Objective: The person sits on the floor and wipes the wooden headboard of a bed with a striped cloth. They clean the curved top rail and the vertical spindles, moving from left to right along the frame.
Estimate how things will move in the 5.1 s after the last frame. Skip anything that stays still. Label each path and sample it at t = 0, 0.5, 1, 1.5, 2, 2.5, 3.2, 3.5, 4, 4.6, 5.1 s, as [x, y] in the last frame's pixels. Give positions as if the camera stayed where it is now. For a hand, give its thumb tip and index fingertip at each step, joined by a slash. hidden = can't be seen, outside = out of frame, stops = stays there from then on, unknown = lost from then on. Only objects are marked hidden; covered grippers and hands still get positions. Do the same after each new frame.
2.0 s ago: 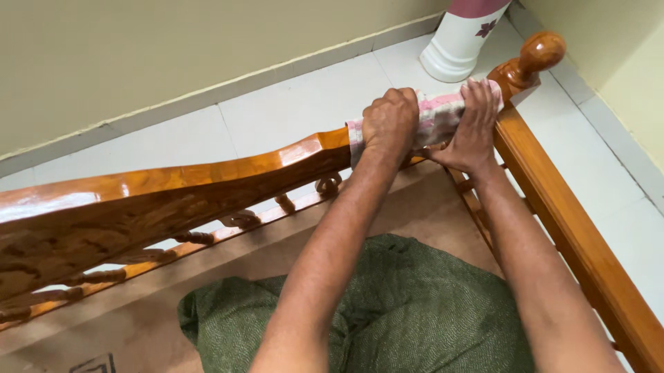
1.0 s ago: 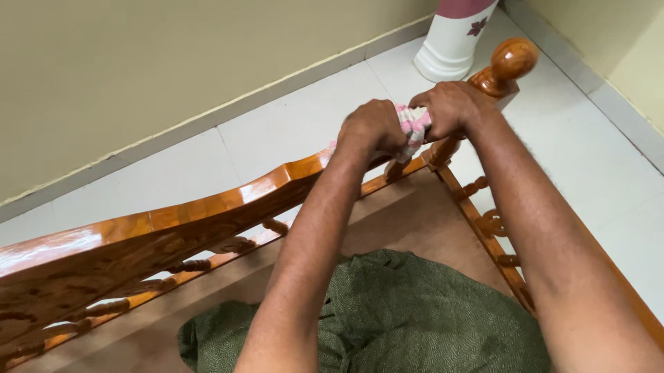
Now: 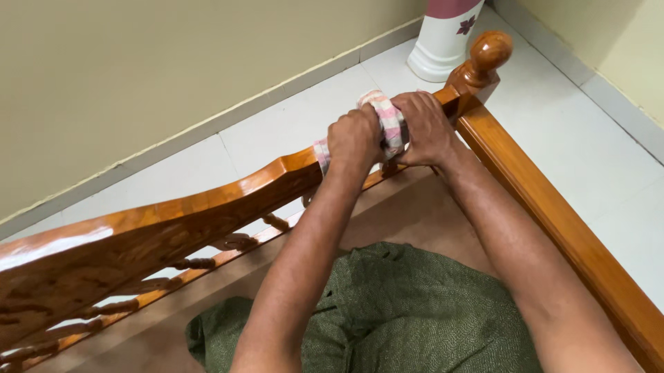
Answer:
pink and white striped cloth: [386, 122] [409, 120] [417, 107] outside [469, 65] [481, 57] [489, 58] [484, 63] [485, 87] [492, 165] [454, 182]
left hand: [372, 138]/[364, 119] [396, 145]/[390, 132] [402, 118]/[401, 91] [446, 7]/outside [456, 53]/[457, 43] [468, 62]/[459, 48] [498, 77]/[470, 52] [490, 28]/[477, 33] [492, 67]/[466, 61] [466, 175]/[477, 151] [433, 182]/[433, 162]
right hand: [385, 150]/[390, 102] [411, 142]/[410, 106] [420, 117]/[419, 91] outside [457, 71]/[499, 37] [448, 79]/[487, 62] [453, 100]/[493, 76] [474, 83]/[478, 76] [499, 103]/[485, 90] [486, 182]/[502, 174] [460, 184]/[470, 180]

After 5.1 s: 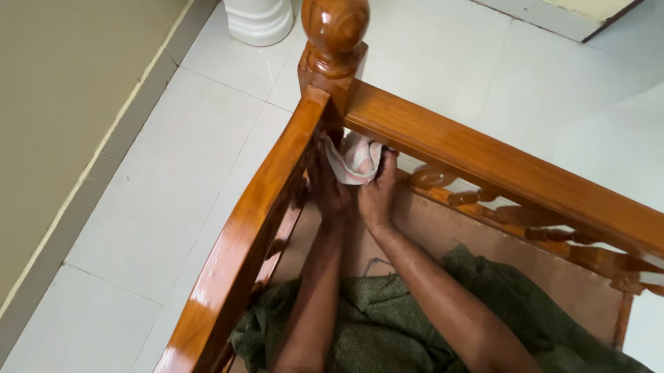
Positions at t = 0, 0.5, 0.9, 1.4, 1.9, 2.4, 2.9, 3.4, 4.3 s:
pink and white striped cloth: [356, 159] [339, 152] [350, 154] [353, 151] [339, 159] [349, 152] [310, 134] [347, 152] [373, 184]
left hand: [336, 172]/[322, 148] [331, 162]/[327, 148] [331, 161]/[328, 148] [334, 158]/[330, 147] [331, 162]/[328, 151] [333, 158]/[331, 148] [335, 163]/[333, 153] [335, 160]/[334, 151] [356, 203]/[347, 184]
right hand: [363, 160]/[371, 147] [336, 149]/[339, 149] [334, 165]/[348, 141] [335, 157]/[342, 160] [337, 143]/[333, 132] [331, 161]/[343, 174] [340, 147]/[340, 134] [331, 169]/[332, 151] [401, 206]/[390, 183]

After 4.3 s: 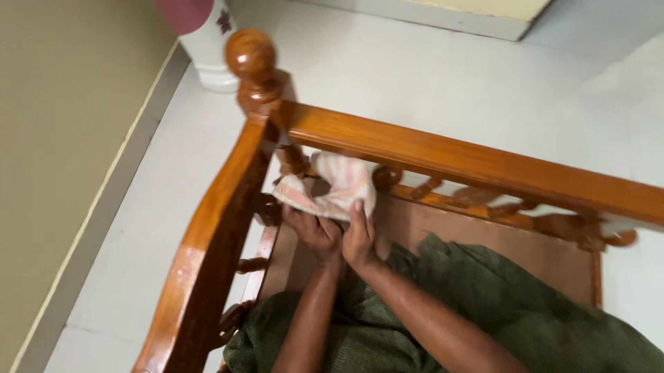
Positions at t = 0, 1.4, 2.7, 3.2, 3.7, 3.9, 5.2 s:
pink and white striped cloth: [334, 189] [611, 146] [615, 141] [602, 142] [635, 163] [624, 153] [659, 157]
left hand: [320, 208]/[310, 192] [616, 194]/[584, 129] [625, 179]/[634, 110] [624, 168]/[632, 95] [638, 192]/[630, 165] [638, 188]/outside outside
right hand: [362, 205]/[352, 186] [640, 136]/outside [644, 171]/outside [624, 172]/outside outside [645, 201]/[661, 149] outside

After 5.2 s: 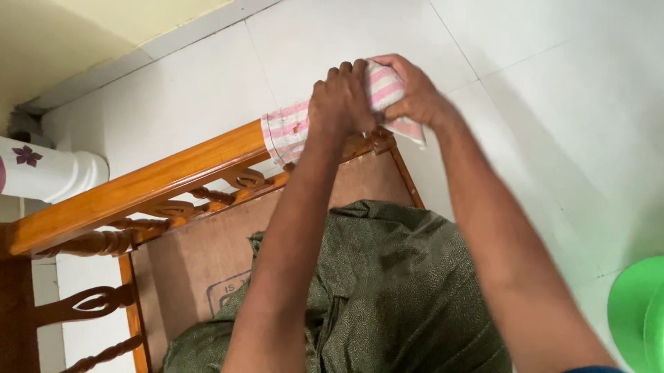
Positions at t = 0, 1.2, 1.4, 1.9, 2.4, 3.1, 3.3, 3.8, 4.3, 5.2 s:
pink and white striped cloth: [363, 106] [375, 151] [384, 158] [385, 169] [383, 163] [370, 136] [373, 138] [380, 158] [328, 149] [321, 134]
left hand: [377, 115]/[355, 71] [379, 154]/[380, 157] [396, 151]/[389, 146] [400, 164]/[397, 162] [402, 180]/[398, 166] [354, 123]/[353, 111] [352, 128]/[345, 114] [350, 129]/[350, 76] [275, 129]/[269, 122] [309, 161]/[300, 118]
right hand: [381, 120]/[373, 66] [395, 121]/[397, 118] [393, 124]/[390, 127] [398, 141]/[406, 148] [441, 104]/[428, 94] [387, 122]/[372, 126] [392, 113]/[378, 120] [353, 119]/[348, 116] [392, 117]/[394, 109] [351, 155]/[322, 117]

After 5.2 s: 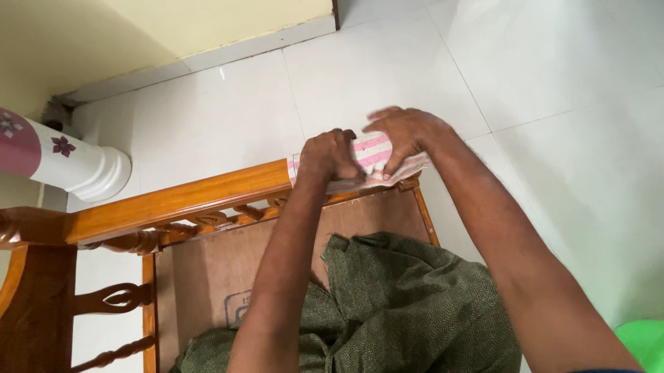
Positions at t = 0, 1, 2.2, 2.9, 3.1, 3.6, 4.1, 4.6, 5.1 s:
pink and white striped cloth: [368, 155] [230, 200] [384, 156] [388, 138] [391, 135] [397, 150] [390, 139] [387, 135] [393, 137]
left hand: [356, 179]/[349, 139] [221, 218]/[195, 195] [372, 169]/[363, 145] [376, 155]/[374, 113] [380, 141]/[372, 112] [390, 169]/[383, 152] [388, 147]/[371, 126] [382, 159]/[371, 119] [383, 152]/[377, 133]
right hand: [395, 177]/[370, 140] [238, 216]/[249, 181] [401, 175]/[385, 140] [405, 135]/[395, 115] [397, 135]/[395, 114] [421, 166]/[402, 145] [391, 146]/[396, 119] [388, 168]/[398, 118] [409, 154]/[400, 122]

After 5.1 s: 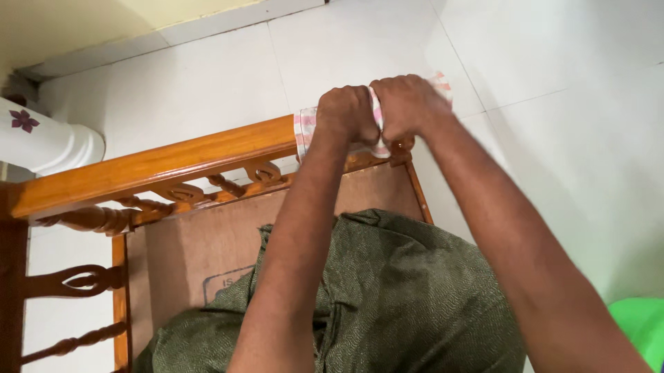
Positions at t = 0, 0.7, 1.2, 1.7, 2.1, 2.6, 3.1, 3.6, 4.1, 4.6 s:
pink and white striped cloth: [375, 119] [377, 128] [371, 110] [378, 110] [384, 115] [387, 119] [382, 115] [299, 117] [368, 107] [389, 116]
left hand: [364, 135]/[358, 115] [370, 147]/[358, 120] [363, 129]/[343, 86] [368, 120]/[346, 89] [373, 128]/[363, 106] [376, 144]/[367, 113] [383, 145]/[357, 94] [317, 152]/[279, 90] [367, 105]/[350, 94] [386, 143]/[385, 83]
right hand: [390, 138]/[382, 104] [382, 157]/[380, 107] [371, 141]/[389, 88] [379, 141]/[384, 79] [408, 132]/[395, 105] [398, 150]/[386, 96] [394, 129]/[394, 86] [323, 155]/[303, 94] [384, 120]/[375, 82] [385, 130]/[407, 94]

